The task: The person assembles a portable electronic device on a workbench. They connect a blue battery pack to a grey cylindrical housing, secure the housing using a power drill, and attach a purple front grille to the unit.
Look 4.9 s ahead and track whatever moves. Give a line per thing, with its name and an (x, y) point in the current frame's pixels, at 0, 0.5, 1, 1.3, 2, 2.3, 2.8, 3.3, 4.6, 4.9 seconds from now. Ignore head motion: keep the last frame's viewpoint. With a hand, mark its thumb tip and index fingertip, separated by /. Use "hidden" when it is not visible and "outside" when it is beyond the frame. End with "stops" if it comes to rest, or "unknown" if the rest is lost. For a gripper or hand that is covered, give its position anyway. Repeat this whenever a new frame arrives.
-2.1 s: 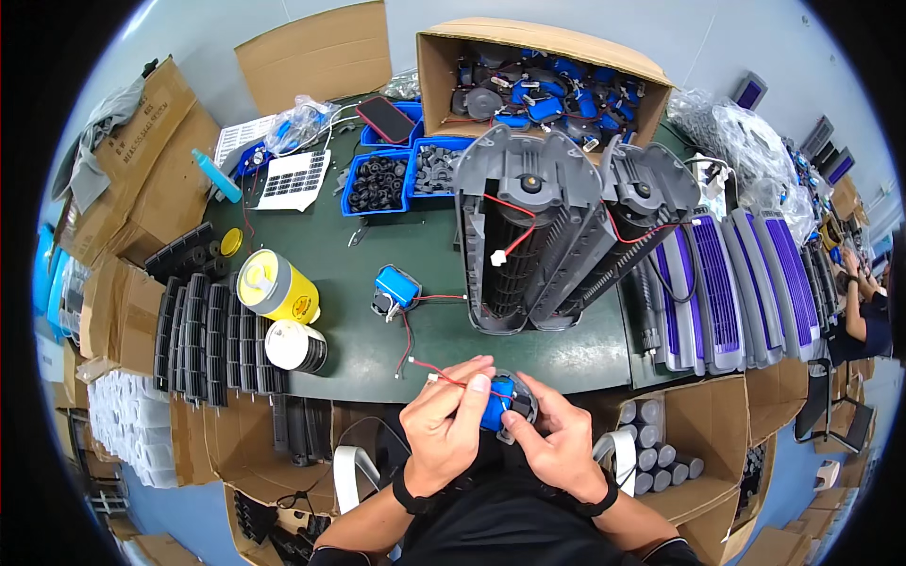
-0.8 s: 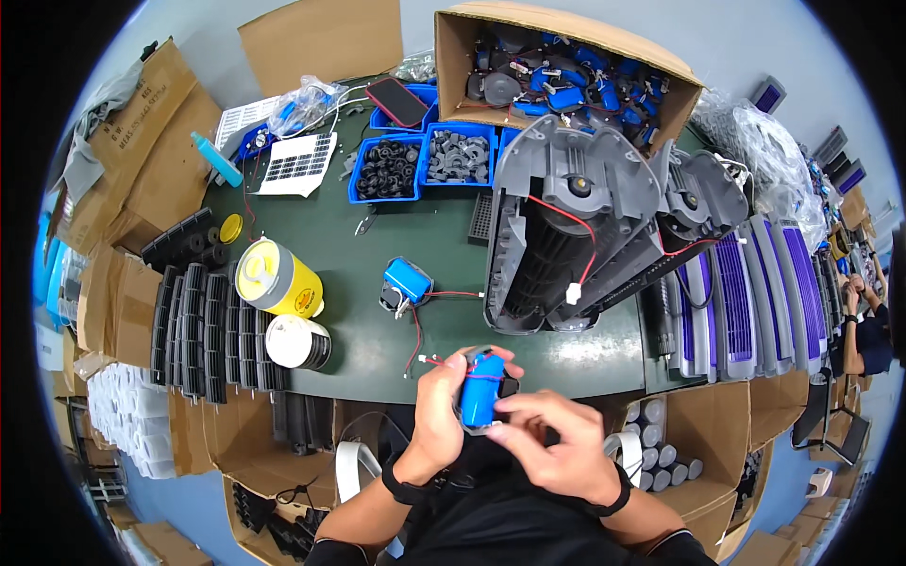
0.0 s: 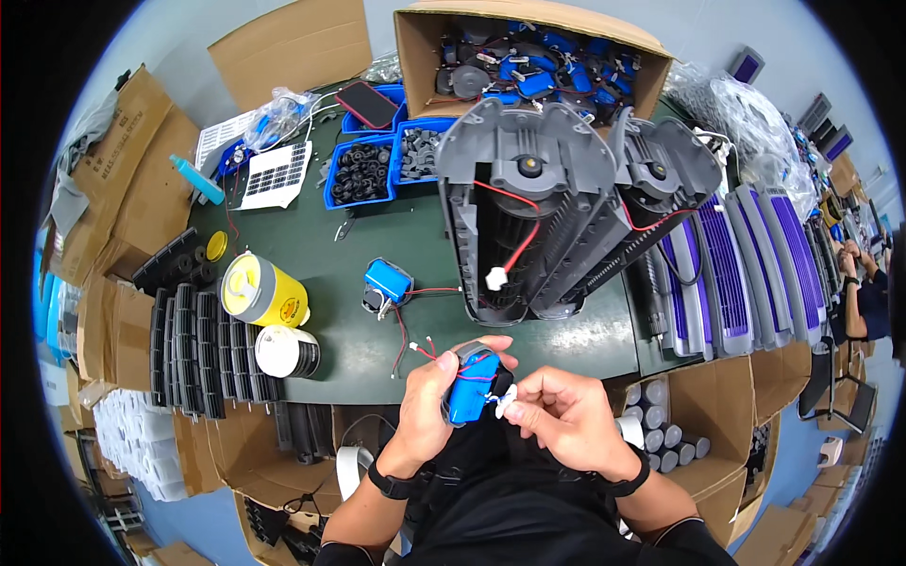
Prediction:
blue battery pack with grey cap: (474, 385) (482, 391) (477, 381) (490, 397) (487, 404) (480, 393) (480, 394) (483, 415) (477, 406) (482, 427)
left hand: (443, 348)/(501, 341) (454, 359)/(504, 354) (442, 343)/(499, 338) (462, 370)/(503, 349) (461, 375)/(498, 364) (448, 357)/(497, 359) (449, 355)/(499, 356) (463, 372)/(508, 393) (446, 367)/(489, 369) (461, 397)/(497, 385)
right hand: (506, 408)/(509, 405) (504, 391)/(523, 405) (507, 405)/(514, 401) (518, 391)/(524, 395) (508, 395)/(524, 405) (517, 385)/(522, 413) (517, 416)/(525, 419) (511, 421)/(535, 433) (514, 419)/(520, 420) (517, 408)/(519, 435)

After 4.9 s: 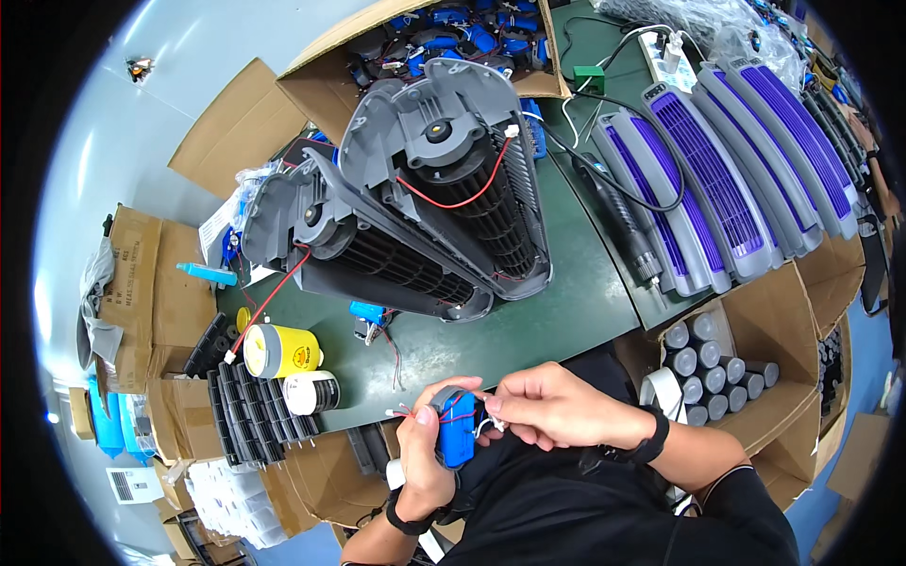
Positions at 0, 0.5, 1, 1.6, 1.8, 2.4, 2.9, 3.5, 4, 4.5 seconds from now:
blue battery pack with grey cap: (456, 426) (457, 419) (454, 404) (294, 453) (189, 435) (508, 183) (524, 212) (538, 240) (555, 204) hidden
grey cylindrical fan housing: (460, 184) (460, 184) (460, 184) (471, 183) (466, 186) (556, 293) (572, 303) (595, 320) (644, 346) (605, 320)
left hand: (421, 404)/(471, 381) (415, 398)/(461, 373) (414, 375)/(476, 369) (184, 444)/(321, 336) unknown
right hand: (487, 402)/(503, 427) (475, 405)/(494, 418) (498, 385)/(511, 416) (449, 285)/(544, 134) (453, 266)/(526, 136) (490, 347)/(557, 218) (492, 342)/(554, 214) (492, 343)/(554, 219) (496, 337)/(588, 217) (522, 344)/(598, 213)

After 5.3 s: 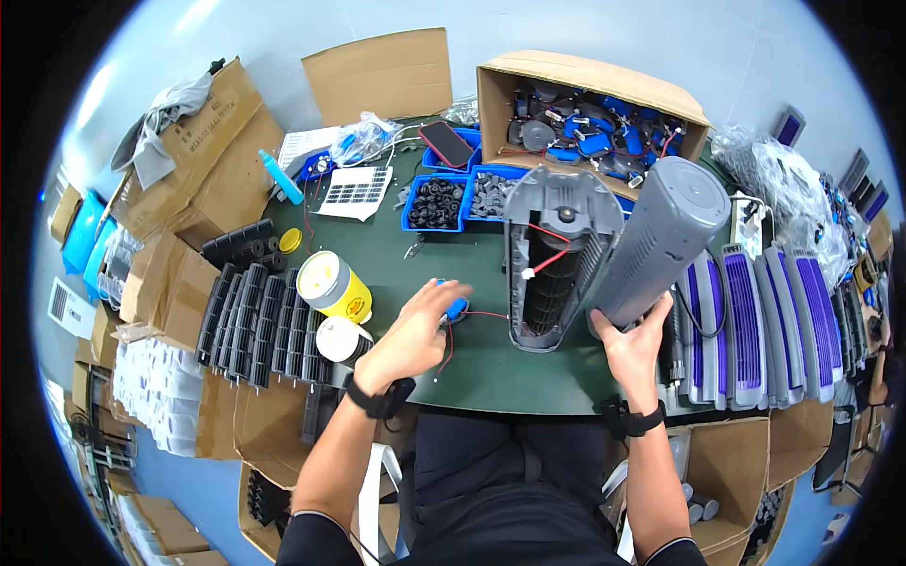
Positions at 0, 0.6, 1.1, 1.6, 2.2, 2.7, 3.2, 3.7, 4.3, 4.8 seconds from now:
blue battery pack with grey cap: (453, 307) (423, 303) (475, 388) (480, 433) (493, 396) (481, 393) (467, 392) (475, 382) (495, 385) (480, 374)
left hand: (438, 334)/(469, 291) (453, 334)/(455, 327) (470, 368)/(475, 359) (494, 406)/(515, 402) (489, 379)/(498, 369) (467, 365)/(488, 352) (457, 354)/(515, 378) (456, 360)/(501, 351) (471, 380)/(502, 352) (450, 357)/(491, 340)
right hand: (596, 314)/(650, 279) (569, 408)/(574, 394) (473, 409)/(479, 368) (501, 442)/(486, 427) (508, 403)/(498, 394) (504, 416)/(496, 389) (535, 430)/(531, 400) (515, 408)/(509, 396) (516, 387)/(521, 387) (519, 382)/(519, 378)

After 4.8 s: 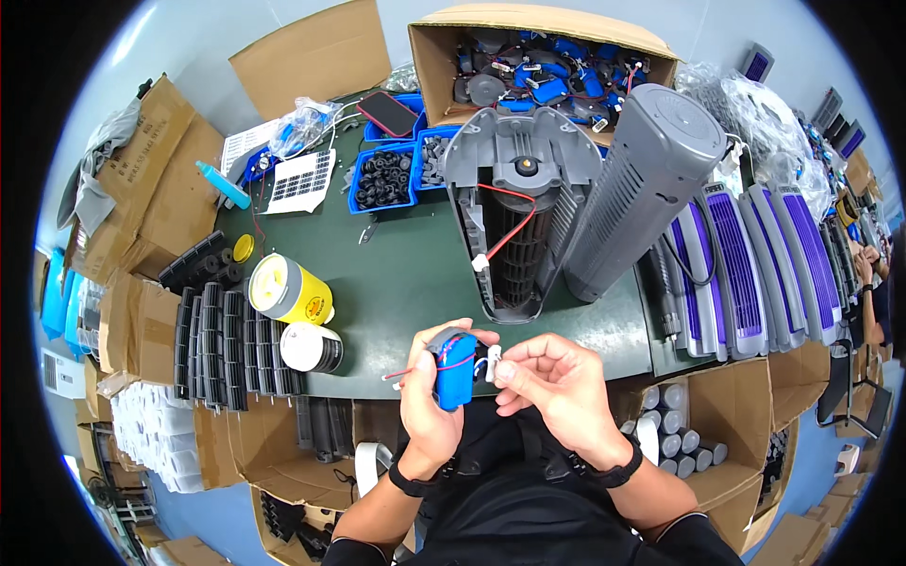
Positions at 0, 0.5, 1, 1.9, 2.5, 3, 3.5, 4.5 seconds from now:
blue battery pack with grey cap: (454, 369) (461, 377) (459, 382) (456, 382) (448, 377) (454, 388) (437, 378) (519, 128)
grey cylindrical fan housing: (520, 212) (520, 212) (520, 212) (520, 212) (520, 212) (520, 212) (520, 212) (502, 262)
left hand: (419, 351)/(463, 323) (435, 368)/(467, 330) (432, 379)/(462, 337) (430, 379)/(460, 335) (415, 364)/(458, 331) (426, 385)/(457, 340) (396, 365)/(446, 332) (504, 76)/(509, 102)
right hand: (501, 365)/(501, 360) (497, 374)/(503, 374) (481, 394)/(489, 397) (482, 392)/(488, 394) (499, 382)/(502, 383) (481, 381)/(492, 388) (478, 384)/(490, 391) (472, 319)/(567, 228)

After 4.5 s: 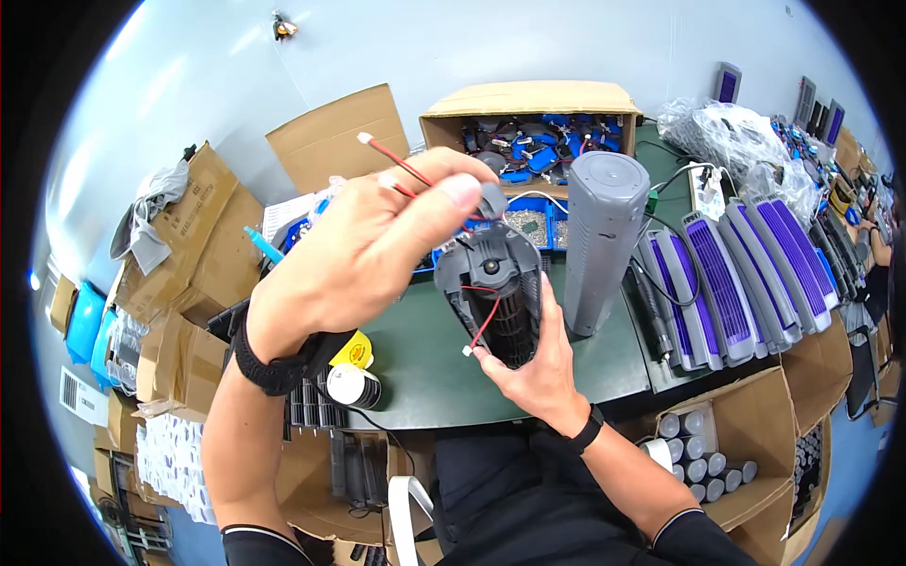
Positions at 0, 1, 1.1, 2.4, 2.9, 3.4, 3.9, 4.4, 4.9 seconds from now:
blue battery pack with grey cap: (481, 209) (505, 260) (505, 260) hidden hidden hidden hidden hidden hidden
grey cylindrical fan housing: (602, 241) (602, 241) (602, 241) (602, 241) (602, 241) (602, 241) (610, 233) (553, 375) (544, 376)
grey cylindrical fan housing: (497, 297) (510, 321) (509, 321) (502, 322) (510, 314) (505, 296) (488, 374) stops
left hand: (463, 188)/(480, 192) (497, 283)/(521, 224) (497, 284)/(522, 225) (551, 250)/(530, 241) (534, 211)/(505, 238) (480, 307)/(422, 211) (499, 335)/(445, 287) (502, 346)/(453, 313) (493, 334)/(449, 308)
right hand: (485, 350)/(548, 271) (484, 352)/(542, 272) (484, 352)/(542, 272) (542, 380)/(511, 332) (484, 384)/(555, 314) (486, 390)/(532, 322) (569, 292)/(647, 236) (540, 409)/(596, 349) (612, 330)/(643, 305)

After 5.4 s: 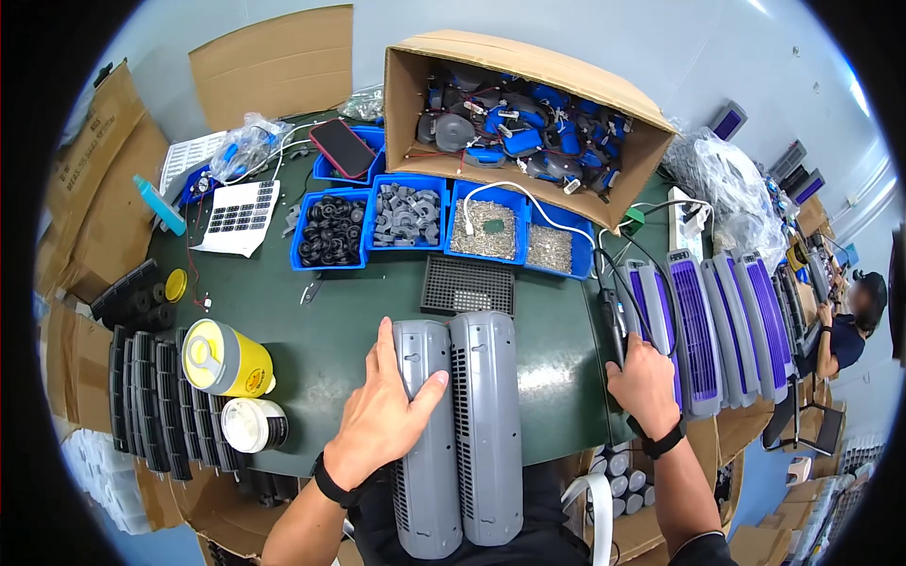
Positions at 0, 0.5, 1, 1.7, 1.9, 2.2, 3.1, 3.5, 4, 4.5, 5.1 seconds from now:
grey cylindrical fan housing: (426, 436) (426, 429) (432, 409) (432, 407) (430, 411) (431, 420) (429, 424) (429, 419) (427, 422) (432, 410) (430, 414)
black electric screwdriver: (616, 328) (643, 225) (563, 222) (548, 224) (583, 219) (600, 239) (578, 254) (579, 232) (574, 219) (554, 227) (565, 219)
left hand: (440, 378)/(376, 327) (451, 381)/(388, 326) (452, 391)/(387, 328) (453, 389)/(389, 324) (455, 386)/(398, 318) (457, 384)/(403, 317) (458, 386)/(406, 317) stops
right hand: (610, 365)/(634, 339) (627, 218)/(624, 194) (512, 223)/(520, 209) (480, 242)/(496, 222) (511, 230)/(528, 202) (514, 273)/(537, 224) (464, 343)/(480, 272) (489, 291)/(512, 240) (520, 217)/(537, 202) (502, 229)/(517, 221) (507, 229)/(521, 205)

